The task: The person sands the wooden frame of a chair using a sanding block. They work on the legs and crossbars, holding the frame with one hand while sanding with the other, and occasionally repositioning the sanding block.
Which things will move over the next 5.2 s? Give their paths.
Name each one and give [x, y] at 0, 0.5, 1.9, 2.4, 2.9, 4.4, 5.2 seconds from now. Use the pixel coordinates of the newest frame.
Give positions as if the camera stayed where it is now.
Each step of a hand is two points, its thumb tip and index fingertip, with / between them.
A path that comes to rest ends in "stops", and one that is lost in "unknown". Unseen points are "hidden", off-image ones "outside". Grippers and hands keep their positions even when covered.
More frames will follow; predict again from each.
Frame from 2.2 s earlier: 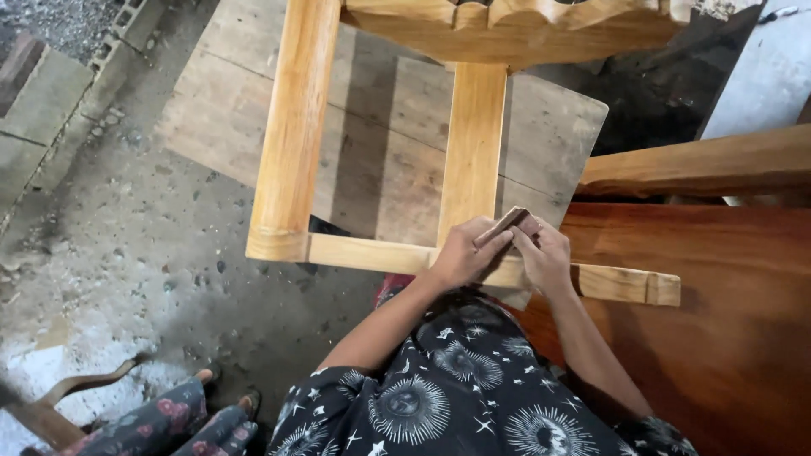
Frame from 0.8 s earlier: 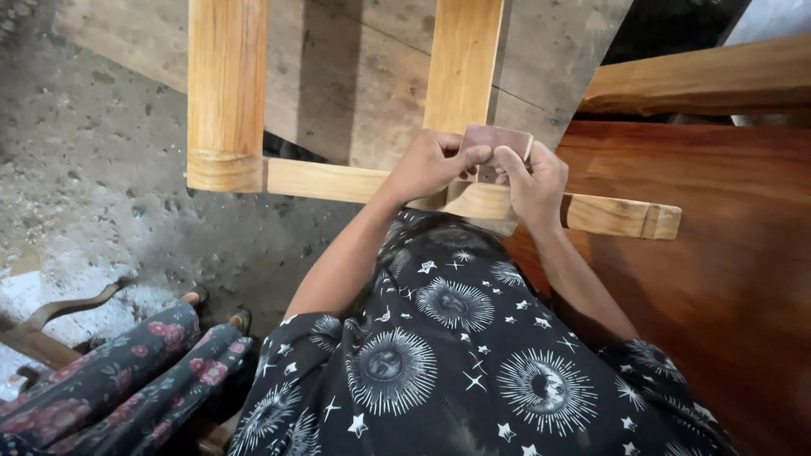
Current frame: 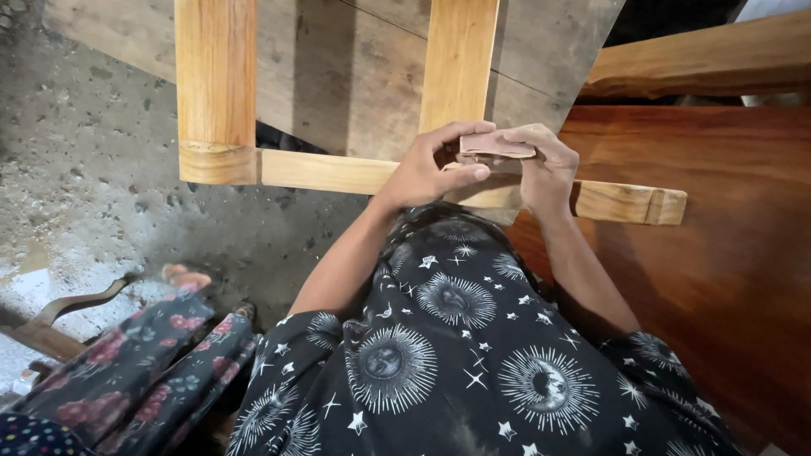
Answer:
folded reddish-brown sandpaper block: [497, 147] [480, 140] [450, 181] [456, 179] [461, 152] [427, 178] [447, 169]
left hand: [486, 165]/[489, 123] [479, 157]/[466, 126] [450, 199]/[446, 168] [444, 209]/[452, 157] [450, 192]/[453, 147] [411, 193]/[426, 158] [434, 169]/[441, 153]
right hand: [510, 138]/[501, 140] [489, 148]/[495, 126] [499, 148]/[491, 129] [494, 161]/[493, 126] [496, 160]/[495, 128] [501, 163]/[508, 124] [501, 166]/[511, 125]

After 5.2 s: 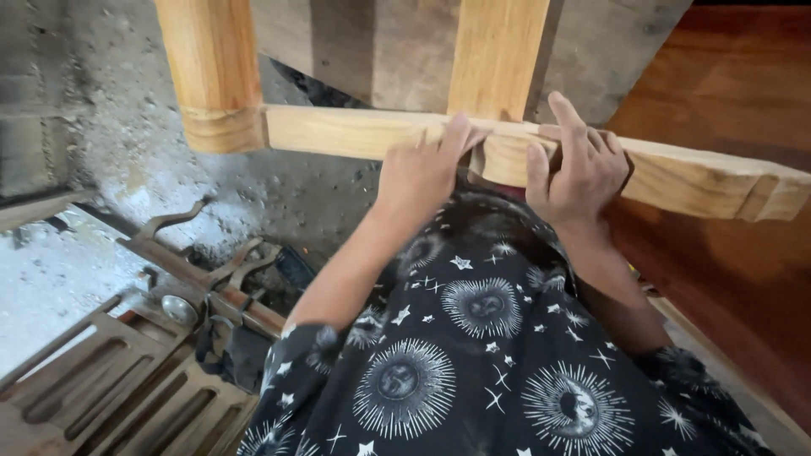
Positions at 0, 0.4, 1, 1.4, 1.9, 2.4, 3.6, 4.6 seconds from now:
folded reddish-brown sandpaper block: [470, 138] [457, 140] [433, 173] [456, 140] [459, 150] [452, 157] [452, 157] [485, 126]
left hand: [454, 138]/[464, 118] [443, 146]/[457, 121] [413, 186]/[426, 166] [456, 154]/[463, 134] [449, 160]/[466, 137] [447, 170]/[458, 136] [436, 173]/[456, 140] [496, 145]/[500, 119]
right hand: [532, 145]/[553, 88] [531, 146]/[553, 91] [530, 145]/[547, 95] stops

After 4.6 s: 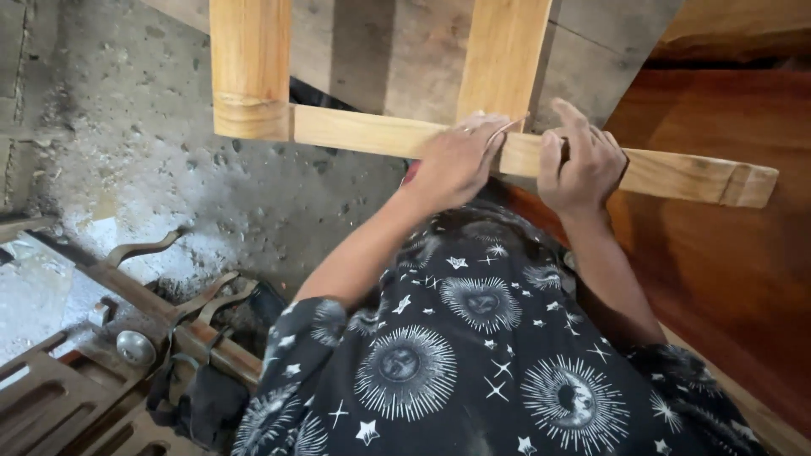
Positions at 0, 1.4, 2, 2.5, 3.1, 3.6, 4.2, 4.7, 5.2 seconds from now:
folded reddish-brown sandpaper block: [499, 129] [573, 153] [569, 149] [578, 143] [533, 148] [553, 138] [583, 187] [645, 176] [671, 181]
left hand: [510, 143]/[511, 125] [502, 194]/[530, 143] [499, 188]/[529, 142] [493, 183]/[525, 136] [488, 183]/[510, 144] [497, 187]/[547, 117] [516, 184]/[528, 140] [522, 172]/[527, 135] [520, 175]/[517, 139]
right hand: [550, 139]/[553, 102] [559, 167]/[569, 142] [551, 159]/[553, 142] [517, 150]/[527, 134] [517, 163]/[526, 139] [525, 151]/[531, 129] [552, 178]/[556, 168] [624, 192]/[625, 152] [647, 181]/[652, 157]

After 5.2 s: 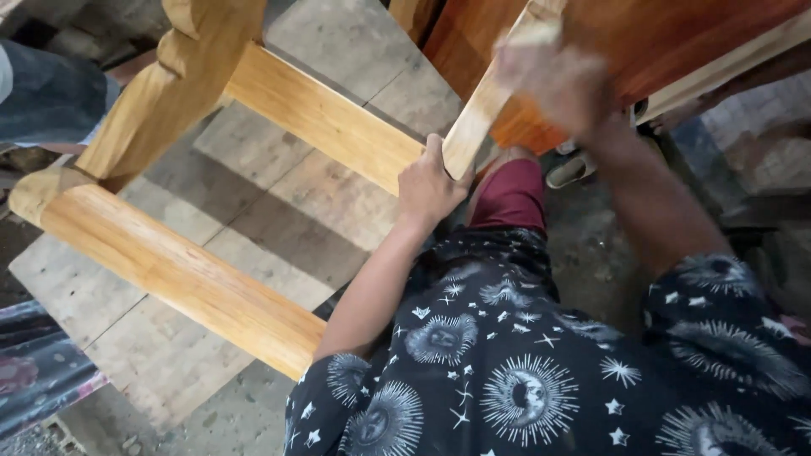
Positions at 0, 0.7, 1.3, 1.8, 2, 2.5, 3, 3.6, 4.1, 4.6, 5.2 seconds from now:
folded reddish-brown sandpaper block: [526, 51] [507, 57] [467, 111] [478, 100] [508, 58] [495, 97] [510, 81] [495, 119] [489, 82] [496, 114] [493, 97]
right hand: [518, 68]/[500, 59] [513, 88]/[486, 74] [483, 115]/[473, 126] [487, 106]/[471, 104] [518, 79]/[490, 73] [508, 112]/[486, 108] [504, 107]/[508, 72] [488, 112]/[485, 123] [489, 97]/[498, 93] [491, 119]/[485, 132] [493, 112]/[483, 105]

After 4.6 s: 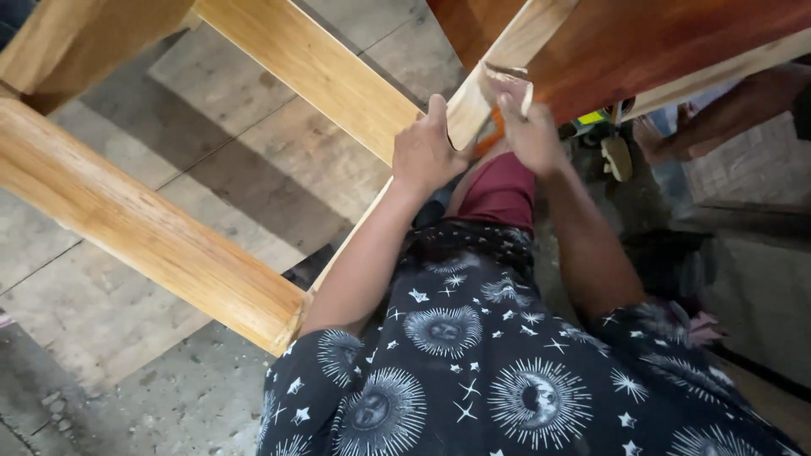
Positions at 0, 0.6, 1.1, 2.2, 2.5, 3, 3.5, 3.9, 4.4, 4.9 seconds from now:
folded reddish-brown sandpaper block: [507, 86] [506, 68] [502, 57] [523, 151] [594, 76] [493, 90] [496, 87] [493, 73] [505, 51] [493, 84]
left hand: [479, 134]/[442, 121] [475, 136]/[442, 117] [471, 136]/[440, 119] [479, 134]/[492, 58] [482, 129]/[491, 110] [483, 132]/[467, 30] [486, 136]/[459, 27] [488, 135]/[453, 29] [484, 132]/[445, 29] [491, 137]/[469, 62]
right hand: [502, 91]/[491, 104] [504, 83]/[494, 74] [506, 88]/[488, 72] [529, 144]/[549, 145] [592, 89]/[579, 75] [498, 97]/[478, 88] [497, 93]/[475, 92] [481, 93]/[468, 77] [518, 65]/[508, 51] [493, 104]/[484, 88]

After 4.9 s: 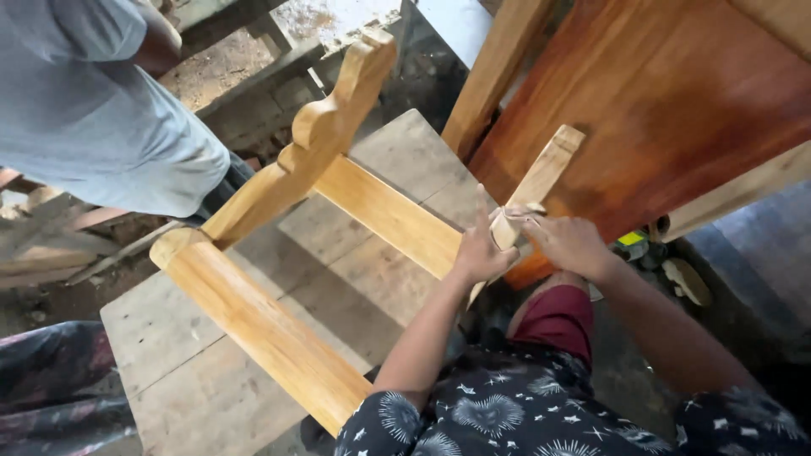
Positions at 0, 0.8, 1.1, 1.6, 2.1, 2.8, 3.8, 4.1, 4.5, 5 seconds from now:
folded reddish-brown sandpaper block: [520, 215] [531, 188] [513, 217] [513, 211] [536, 174] [538, 181] [549, 148] [551, 151] [558, 148] [565, 155]
left hand: [523, 252]/[498, 203] [517, 250]/[503, 216] [520, 245]/[510, 220] [522, 246]/[504, 214] [519, 250]/[505, 226] [518, 254]/[506, 228] [515, 252]/[504, 235] [516, 250]/[504, 221] [512, 255]/[498, 219] [560, 207]/[529, 165]
right hand: [522, 229]/[513, 219] [533, 210]/[517, 193] [520, 222]/[511, 227] [519, 215]/[503, 211] [537, 198]/[525, 185] [539, 194]/[527, 177] [549, 167]/[533, 143] [553, 167]/[531, 145] [557, 152]/[568, 148] [559, 175]/[552, 148]

